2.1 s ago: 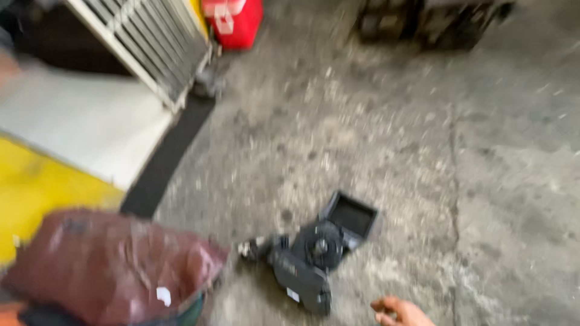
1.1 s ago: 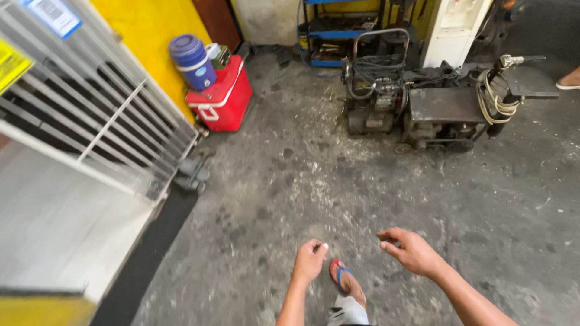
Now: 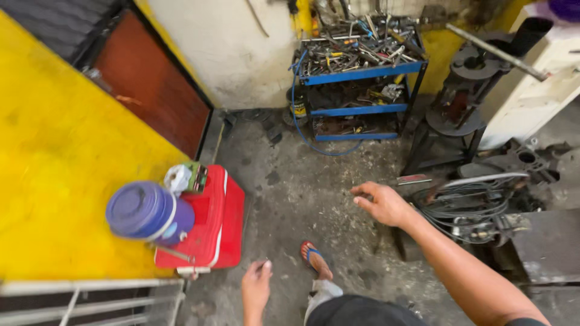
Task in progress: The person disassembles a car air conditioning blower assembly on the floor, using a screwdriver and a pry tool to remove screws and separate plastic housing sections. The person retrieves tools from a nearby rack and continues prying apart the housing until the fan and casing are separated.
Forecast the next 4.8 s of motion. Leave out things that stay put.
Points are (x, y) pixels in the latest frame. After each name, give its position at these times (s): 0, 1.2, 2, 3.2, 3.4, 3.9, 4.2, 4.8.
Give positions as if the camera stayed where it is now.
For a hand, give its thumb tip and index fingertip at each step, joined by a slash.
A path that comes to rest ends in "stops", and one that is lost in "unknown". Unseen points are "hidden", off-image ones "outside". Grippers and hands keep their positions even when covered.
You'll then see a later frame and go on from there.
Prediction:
long screwdriver with blue and dark handle: hidden hidden hidden hidden hidden hidden outside (383, 15)
brass-coloured open-end wrench: hidden hidden hidden hidden hidden (348, 67) (343, 46) (345, 45)
left hand: (268, 263)/(268, 262) (323, 31)/(321, 26) (322, 44)/(321, 40) (320, 48)/(321, 47) (319, 50)/(320, 48) (312, 50)/(314, 48) (312, 48)/(314, 48) (319, 29)/(320, 27)
right hand: (359, 202)/(356, 192) (363, 43)/(365, 44) (363, 33)/(366, 31) (351, 49)/(350, 43) (352, 48)/(348, 45) (351, 37)/(345, 36) (350, 6)/outside (394, 15)/(404, 15)

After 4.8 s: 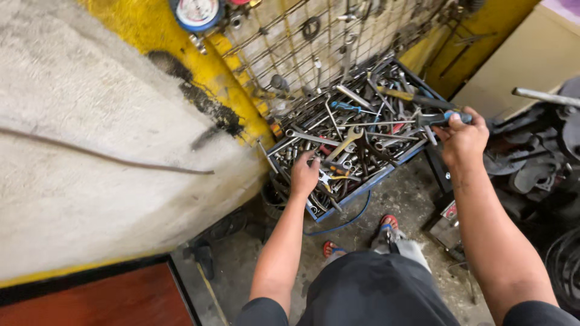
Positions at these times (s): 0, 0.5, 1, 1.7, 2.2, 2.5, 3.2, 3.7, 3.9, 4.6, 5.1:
red-handled bent pry tool: (324, 149) hidden hidden hidden (336, 138) (325, 119) (330, 157) (326, 143) (324, 138) (311, 132) (516, 237)
long screwdriver with blue and dark handle: (433, 120) (400, 130) (375, 127) stops
red-handled screwdriver: (397, 128) (397, 128) (397, 128) (397, 128) (397, 128) (397, 128) (395, 125) (419, 102) (447, 100) (432, 137) (407, 184)
left hand: (318, 159)/(314, 151) (330, 149)/(331, 148) (324, 159)/(327, 169) (331, 134)/(329, 131) (332, 142)/(326, 134) (332, 121)/(322, 125) (336, 156)/(329, 165) (326, 138)/(332, 142) (320, 133)/(328, 134) (309, 126)/(314, 127) (515, 236)/(523, 231)
right hand: (453, 115)/(463, 106) (426, 119)/(424, 116) (396, 114)/(391, 119) (434, 127)/(427, 130) (439, 129)/(432, 132) (414, 128)/(410, 126) (402, 125)/(399, 123) (415, 105)/(424, 102) (445, 102)/(455, 105) (436, 135)/(429, 149) (548, 244)/(500, 232)

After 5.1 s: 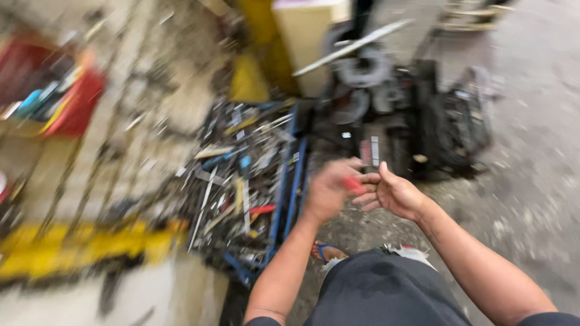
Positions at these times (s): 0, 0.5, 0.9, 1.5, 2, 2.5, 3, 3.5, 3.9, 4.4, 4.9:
red-handled bent pry tool: (352, 184) outside outside outside outside outside outside outside outside outside outside
left hand: (349, 184)/(351, 176) outside outside outside outside outside outside outside outside outside outside
right hand: (381, 165)/(358, 178) outside outside outside outside outside outside outside outside outside outside

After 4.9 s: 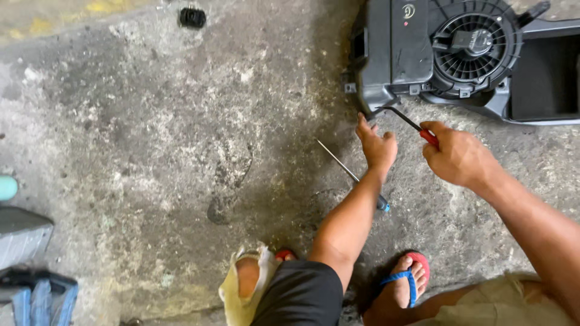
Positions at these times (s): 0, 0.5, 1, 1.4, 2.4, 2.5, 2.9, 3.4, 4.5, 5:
red-handled bent pry tool: (412, 125) (378, 150) (373, 145) (372, 146) (367, 137) (366, 135) (372, 141) (364, 147) stops
left hand: (387, 132)/(359, 113) (349, 116)/(353, 111) (352, 110)/(359, 111) (352, 109)/(359, 111) (355, 113)/(359, 113) (354, 114)/(358, 113) (358, 121)/(361, 124) (363, 90)/(357, 92) (373, 88)/(353, 90) (364, 90)/(349, 93)
right hand: (427, 144)/(426, 126) (379, 171)/(376, 169) (367, 157)/(368, 147) (367, 159)/(368, 149) (361, 169)/(372, 143) (359, 172)/(371, 143) (370, 160)/(374, 148) (361, 159)/(359, 153) (360, 151)/(357, 146) (359, 153)/(358, 147)

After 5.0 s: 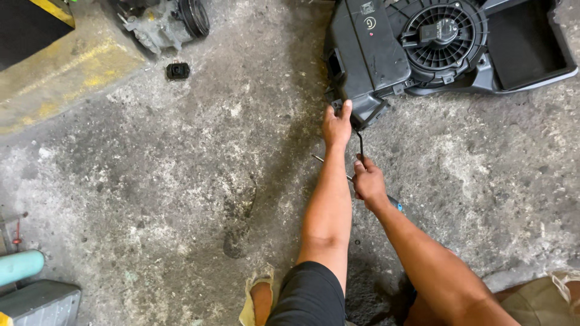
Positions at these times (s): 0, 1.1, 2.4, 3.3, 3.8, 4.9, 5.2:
red-handled bent pry tool: (362, 152) (362, 151) (362, 153) (361, 153) (364, 149) (445, 150) (426, 160)
left hand: (348, 102)/(335, 109) (349, 99)/(346, 107) (339, 102)/(339, 104) (337, 102)/(336, 102) (341, 103)/(341, 106) (408, 238)/(406, 230) (421, 259)/(418, 255)
right hand: (357, 162)/(355, 157) (360, 161)/(354, 157) (357, 161)/(353, 156) (358, 165)/(362, 156) (359, 147)/(358, 150) (453, 165)/(465, 163) (438, 172)/(436, 169)

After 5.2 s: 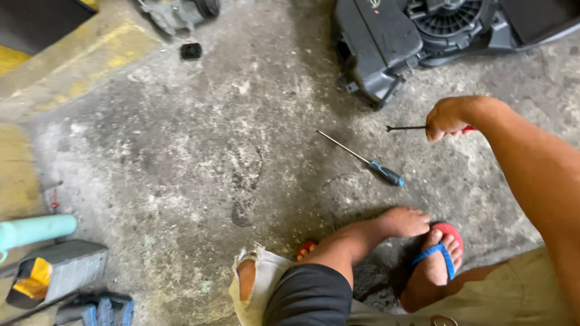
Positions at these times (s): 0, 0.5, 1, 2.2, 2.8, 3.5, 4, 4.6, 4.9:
black blower assembly: (435, 27) (435, 27) (435, 27) (435, 27) (416, 39) (411, 48) stops
red-handled bent pry tool: (424, 128) (374, 114) (376, 117) (281, 87) stops
blue and black screwdriver: (367, 162) (367, 162) (367, 162) (399, 150) (467, 59) (431, 11) hidden hidden hidden
left hand: (420, 232)/(419, 229) (285, 107)/(280, 105) (260, 91)/(256, 92) (391, 98)/(391, 56) (335, 111)/(344, 80) (346, 95)/(344, 88) (346, 90)/(340, 78) (346, 92)/(341, 83) (351, 88)/(340, 72)
right hand: (435, 140)/(434, 137) (380, 126)/(382, 126) (379, 130)/(383, 128) (402, 168)/(404, 156) (434, 68)/(444, 39) (358, 78)/(349, 51) (346, 82)/(340, 59) (341, 86)/(339, 65) (330, 86)/(346, 65)

